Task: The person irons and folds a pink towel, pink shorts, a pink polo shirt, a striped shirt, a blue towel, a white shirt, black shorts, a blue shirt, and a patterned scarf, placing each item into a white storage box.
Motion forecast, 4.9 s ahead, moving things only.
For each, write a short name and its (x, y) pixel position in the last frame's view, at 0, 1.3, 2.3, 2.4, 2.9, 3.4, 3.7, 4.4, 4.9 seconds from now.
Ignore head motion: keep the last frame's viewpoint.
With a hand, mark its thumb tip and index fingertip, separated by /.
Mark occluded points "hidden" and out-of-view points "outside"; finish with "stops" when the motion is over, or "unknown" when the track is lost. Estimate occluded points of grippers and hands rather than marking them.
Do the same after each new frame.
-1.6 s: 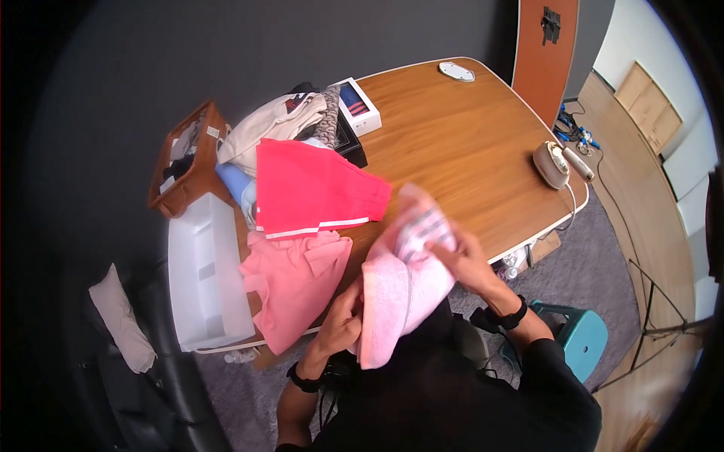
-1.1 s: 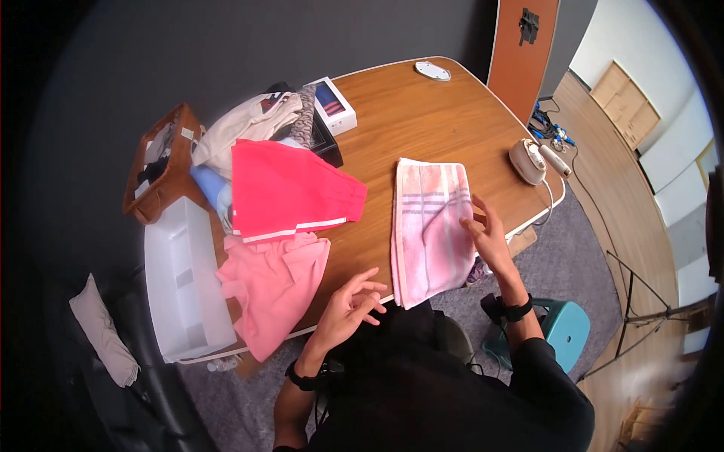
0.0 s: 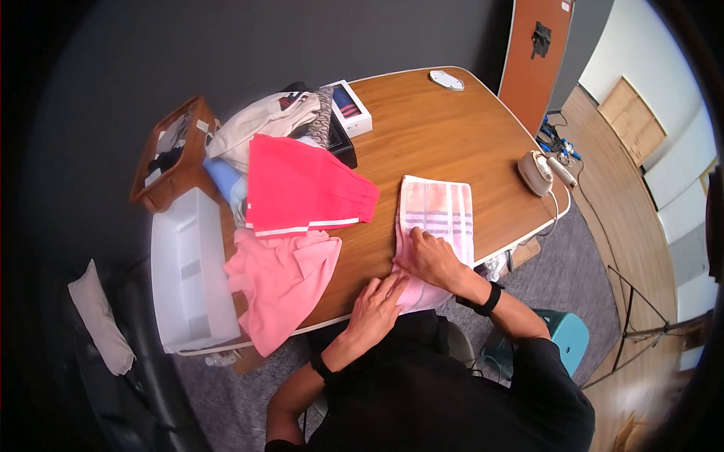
pink striped towel: (437, 235) (446, 223) (440, 212) (440, 211) (439, 208) (458, 204) (459, 211) (461, 210) (453, 192)
left hand: (402, 306)/(406, 280) (412, 303)/(419, 270) (335, 215)/(339, 201) (333, 213)/(335, 200) (440, 303)/(458, 267) (443, 264)/(439, 227) (445, 283)/(440, 252) (441, 242)/(424, 194) (447, 243)/(443, 205)
right hand: (401, 260)/(417, 238) (480, 244)/(480, 218) (454, 248)/(470, 214) (453, 239)/(472, 205) (451, 214)/(452, 180) (470, 195)/(486, 172) (485, 205)/(506, 191) (479, 222)/(492, 192) (464, 184)/(476, 162)

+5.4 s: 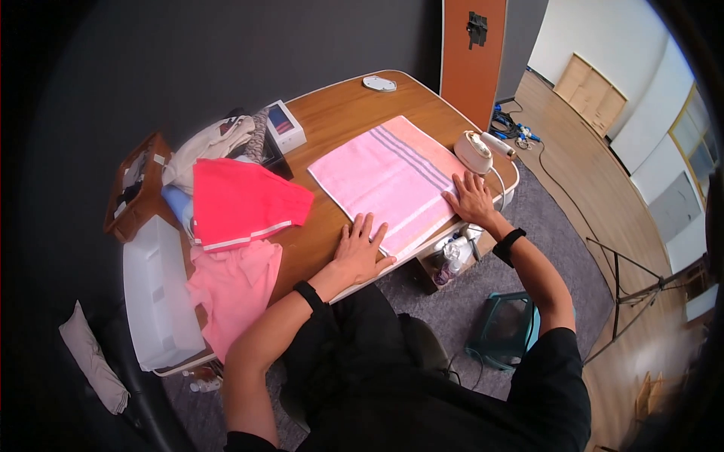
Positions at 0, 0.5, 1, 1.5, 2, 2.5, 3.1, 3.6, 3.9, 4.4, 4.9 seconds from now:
pink striped towel: (391, 184) (394, 188) (394, 188) (394, 188) (394, 188) (394, 188) (394, 188) (394, 188) (396, 191) (402, 201) (390, 192)
small white iron: (475, 151) (475, 151) (473, 152) (476, 148) (436, 187) (441, 185) (486, 164) (407, 181) (431, 160) (468, 154) (454, 169)
left hand: (394, 260)/(383, 223) (389, 265)/(385, 237) (390, 261)/(396, 248) (391, 271)/(401, 235) (400, 267)/(413, 237) (402, 258)/(412, 237) (399, 260)/(414, 237) (399, 261)/(414, 239) (396, 265)/(412, 242) (384, 276)/(404, 265) (320, 253)/(317, 250)
right hand: (444, 195)/(455, 175) (488, 136)/(491, 127) (480, 149)/(489, 138) (482, 152)/(495, 152) (443, 185)/(457, 176) (442, 191)/(454, 169) (484, 169)/(495, 152) (407, 191)/(415, 167) (428, 165)/(440, 146) (467, 160)/(477, 142) (452, 174)/(464, 156)

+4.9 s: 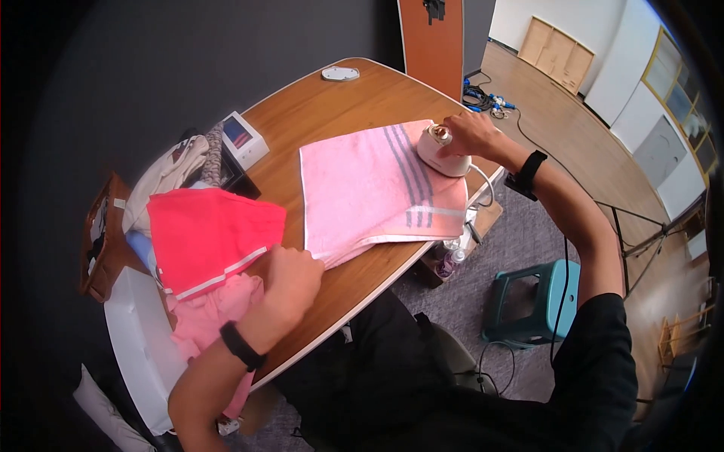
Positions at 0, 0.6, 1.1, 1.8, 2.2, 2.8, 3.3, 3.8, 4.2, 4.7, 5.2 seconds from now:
pink striped towel: (373, 190) (381, 200) (381, 197) (382, 194) (379, 195) (378, 196) (352, 216) stops
small white iron: (442, 150) (428, 147) (455, 128) (460, 143) (450, 142) (459, 130) (384, 183) (427, 134) (402, 149) (358, 179) (441, 132)
left hand: (305, 280)/(301, 276) (449, 238)/(453, 209) (443, 232)/(447, 205) (410, 277)/(424, 247) (407, 266)/(434, 226) (380, 306)/(397, 259) (389, 294)/(377, 241) (384, 304)/(375, 247) (382, 300)/(376, 246) (382, 293)/(353, 250) (384, 295)/(353, 247)
right hand: (442, 156)/(451, 134) (433, 156)/(431, 129) (452, 133)/(460, 115) (467, 153)/(465, 126) (451, 147)/(454, 123) (462, 134)/(467, 111) (389, 192)/(394, 161) (424, 138)/(439, 122) (406, 155)/(408, 128) (360, 187)/(363, 155) (439, 137)/(451, 117)

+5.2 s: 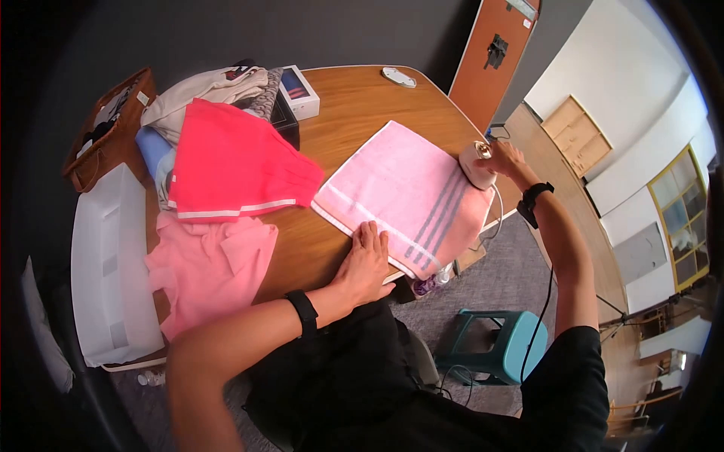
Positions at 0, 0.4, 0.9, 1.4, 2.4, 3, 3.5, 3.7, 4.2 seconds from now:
small white iron: (477, 164) (483, 146) (381, 183) (413, 146) (370, 184) (410, 140) (429, 133) (410, 144) (453, 134)
left hand: (391, 285)/(379, 232) (383, 285)/(382, 237) (371, 291)/(386, 238) stops
right hand: (475, 167)/(489, 155) (485, 150)/(493, 129) (384, 191)/(385, 161) (413, 149)/(425, 134) (375, 193)/(374, 162) (409, 144)/(421, 129) (429, 138)/(437, 123) (412, 148)/(420, 132) (451, 140)/(459, 123)

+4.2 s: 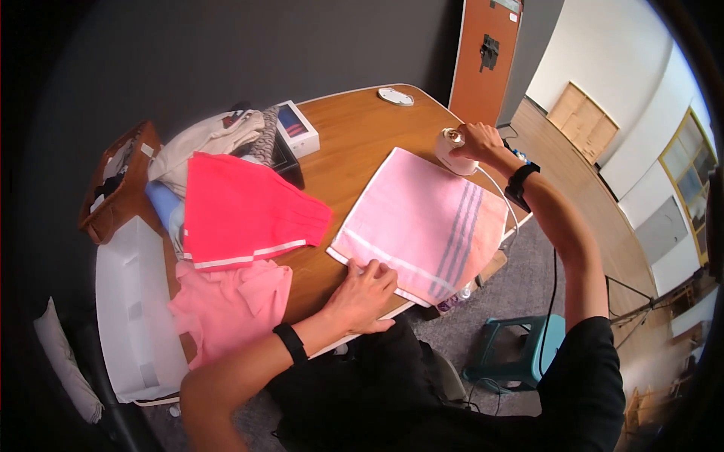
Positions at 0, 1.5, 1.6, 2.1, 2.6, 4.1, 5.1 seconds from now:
pink striped towel: (419, 226) (435, 225) (438, 226) (439, 226) (443, 237) (446, 274) (420, 242)
small white iron: (455, 150) (525, 194) (529, 191) (491, 210) (514, 182) stops
left hand: (389, 322)/(390, 276) (364, 254)/(360, 225) (365, 250)/(366, 222) (431, 290)/(455, 261) (425, 308)/(447, 287) (401, 336)/(429, 316) (362, 261)/(365, 261)
right hand: (453, 157)/(460, 138) (522, 199)/(533, 183) (526, 196)/(536, 180) (493, 218)/(498, 194) (512, 184)/(523, 172) (540, 269)/(529, 253) (469, 200)/(472, 187)

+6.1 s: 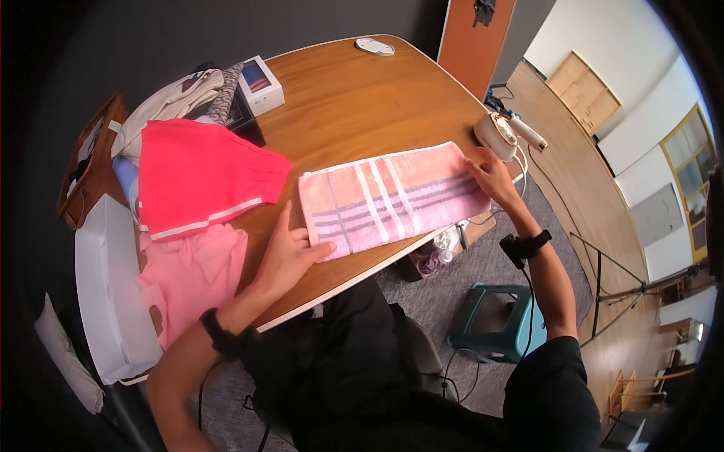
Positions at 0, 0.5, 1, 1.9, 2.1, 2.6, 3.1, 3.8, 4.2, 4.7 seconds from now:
pink striped towel: (394, 199) (395, 204) (393, 199) (379, 181) stops
small white iron: (499, 136) (499, 136) (499, 136) (499, 136) (499, 136) (499, 136) (477, 144) (415, 183) (457, 144) (447, 133)
left hand: (329, 243)/(298, 204) (324, 245)/(305, 206) (370, 261)/(381, 219) (391, 284)/(399, 231) (388, 294)/(393, 233) (369, 278)/(386, 247) (376, 266)/(386, 242) (380, 267)/(380, 249) (380, 271)/(377, 262) (381, 272)/(378, 263)
right hand: (465, 160)/(478, 150) (484, 191)/(484, 180) (452, 188)/(467, 170) (394, 197)/(393, 166) (413, 184)/(427, 151) (501, 119)/(513, 101) (490, 150)/(495, 131) (424, 193)/(443, 170) (457, 148)/(477, 141) (451, 144)/(468, 127)

